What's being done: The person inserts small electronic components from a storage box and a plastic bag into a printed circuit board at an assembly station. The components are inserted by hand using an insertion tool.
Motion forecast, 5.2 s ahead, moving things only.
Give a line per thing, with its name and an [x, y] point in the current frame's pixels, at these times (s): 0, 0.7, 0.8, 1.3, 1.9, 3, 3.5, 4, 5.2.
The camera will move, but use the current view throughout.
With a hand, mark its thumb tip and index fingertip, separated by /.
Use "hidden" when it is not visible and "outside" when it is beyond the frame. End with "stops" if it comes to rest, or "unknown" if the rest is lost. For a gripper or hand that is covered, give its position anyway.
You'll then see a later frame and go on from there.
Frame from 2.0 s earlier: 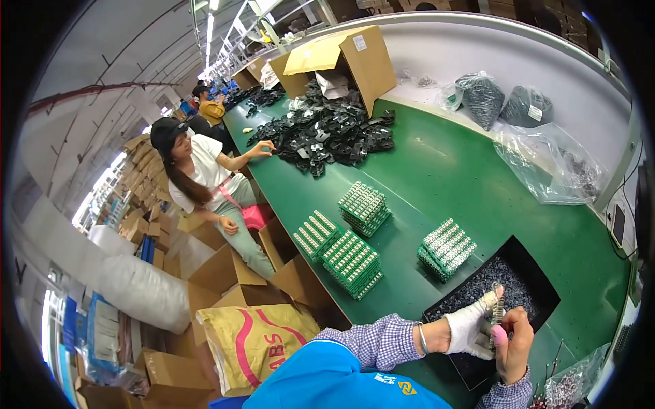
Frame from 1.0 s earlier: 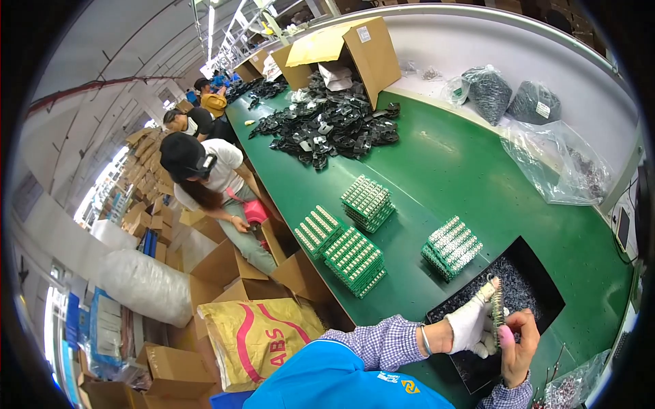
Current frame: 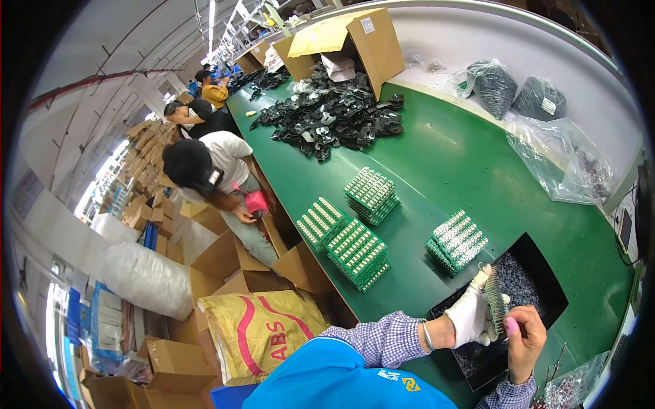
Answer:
green printed circuit board panel: [494, 305] [476, 297] [486, 299] [481, 304] [482, 310] [491, 312] [488, 307] [487, 306] [487, 317]
left hand: [482, 265]/[504, 303] [475, 266]/[508, 299] [480, 268]/[510, 305] [487, 353]/[499, 315] [474, 269]/[499, 291] [498, 276]/[516, 302] [489, 271]/[510, 296] [484, 263]/[511, 290] [470, 264]/[519, 283]
right hand: [503, 328]/[508, 322] [511, 321]/[511, 314] [515, 322]/[520, 312] [492, 335]/[498, 328] [502, 325]/[502, 322] [509, 327]/[508, 324] [510, 324]/[508, 319] [515, 318]/[509, 312] [506, 327]/[517, 312]

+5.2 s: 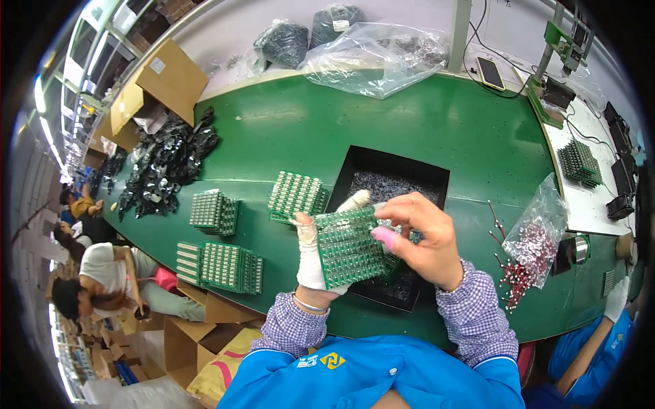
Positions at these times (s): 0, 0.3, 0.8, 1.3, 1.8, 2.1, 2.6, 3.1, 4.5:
green printed circuit board panel: [350, 246] [368, 260] [373, 263] [372, 259] [392, 264] [387, 256] [387, 258] [373, 260] [366, 260]
left hand: [288, 216]/[363, 195] [324, 213]/[381, 208] [337, 220]/[392, 226] [347, 215]/[391, 221] [377, 217]/[403, 224] [367, 210]/[407, 225] [365, 211]/[401, 212] [354, 223]/[387, 216] [329, 213]/[386, 211]
right hand: [378, 241]/[378, 221] [371, 239]/[371, 228] [380, 238]/[380, 231] [385, 238]/[384, 227] [387, 238]/[381, 230] [389, 235]/[385, 227] [394, 233]/[393, 228] [378, 235]/[374, 226] [388, 234]/[389, 226]

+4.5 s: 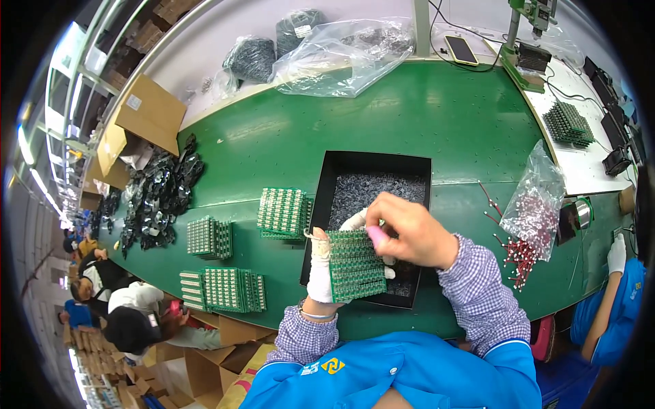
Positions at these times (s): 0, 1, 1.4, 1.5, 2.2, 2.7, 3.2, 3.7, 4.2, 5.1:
right hand: [375, 234]/[374, 227] [375, 235]/[371, 229] [381, 235]/[377, 227] [382, 236]/[378, 228] [381, 239]/[381, 235] [381, 246]/[379, 239] [382, 243]/[379, 236] [378, 244]/[373, 237] [372, 249]/[370, 240] [378, 246]/[375, 237]

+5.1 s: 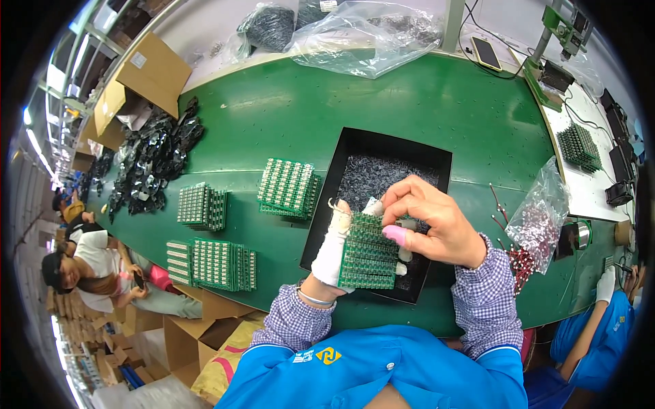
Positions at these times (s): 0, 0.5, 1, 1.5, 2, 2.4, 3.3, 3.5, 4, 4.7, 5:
left hand: [334, 200]/[391, 210] [348, 203]/[389, 208] [336, 201]/[387, 207] [335, 202]/[384, 211] [340, 206]/[382, 203] [341, 204]/[385, 201] [331, 199]/[379, 202] [332, 203]/[376, 203] [329, 199]/[383, 198] [322, 198]/[378, 192] [329, 202]/[383, 198]
right hand: [393, 235]/[391, 225] [376, 231]/[375, 228] [375, 231]/[376, 223] [372, 234]/[372, 225] [374, 231]/[371, 225] [378, 238]/[380, 228] [379, 236]/[382, 226] [372, 230]/[374, 224] [387, 232]/[390, 223] [386, 232]/[386, 225] [383, 231]/[382, 226]

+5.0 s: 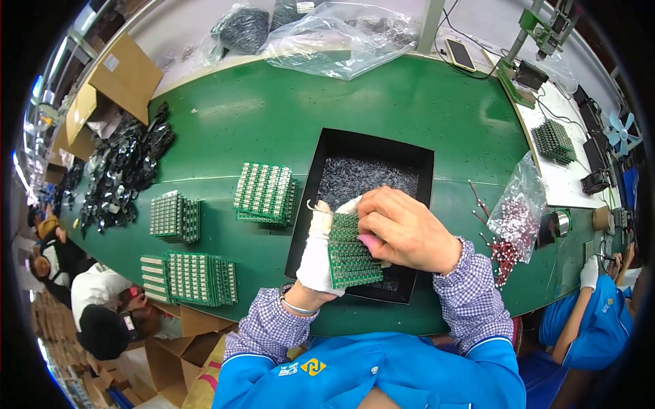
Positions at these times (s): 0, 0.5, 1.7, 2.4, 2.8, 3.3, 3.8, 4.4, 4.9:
green printed circuit board panel: [355, 251] [348, 249] [298, 236] [242, 211] [274, 190] [293, 233] [358, 243] [362, 241] [365, 245]
black box of small components: [364, 213] [364, 213] [364, 213] [363, 223] [366, 218] [373, 225] [388, 236] stops
left hand: [310, 205]/[366, 199] [300, 202]/[360, 195] [244, 195]/[311, 177] [217, 195]/[242, 162] [256, 197]/[289, 174] [245, 195]/[318, 173] [321, 188]/[379, 193] [335, 192]/[382, 195] [340, 193]/[385, 198]
right hand: [369, 232]/[368, 227] [367, 235]/[369, 230] [386, 228]/[382, 219] [421, 219]/[449, 180] [422, 226]/[449, 178] [426, 228]/[445, 178] [447, 235]/[456, 196] [393, 244]/[393, 233] [393, 241]/[393, 237]

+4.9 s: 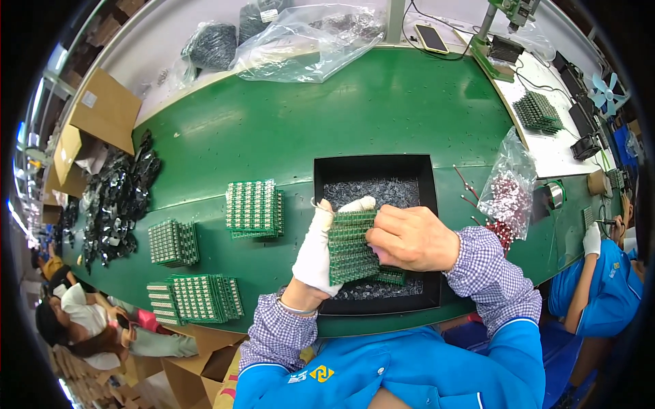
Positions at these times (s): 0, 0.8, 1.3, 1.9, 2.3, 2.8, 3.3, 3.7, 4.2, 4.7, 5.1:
right hand: [381, 239]/[380, 235] [373, 241]/[368, 237] [367, 242]/[364, 239] [364, 245]/[363, 240] [356, 244]/[358, 239] [360, 246]/[363, 239] [354, 239]/[356, 238] [364, 247]/[366, 240] [360, 249]/[360, 242] [357, 241]/[356, 236] [369, 250]/[371, 245]

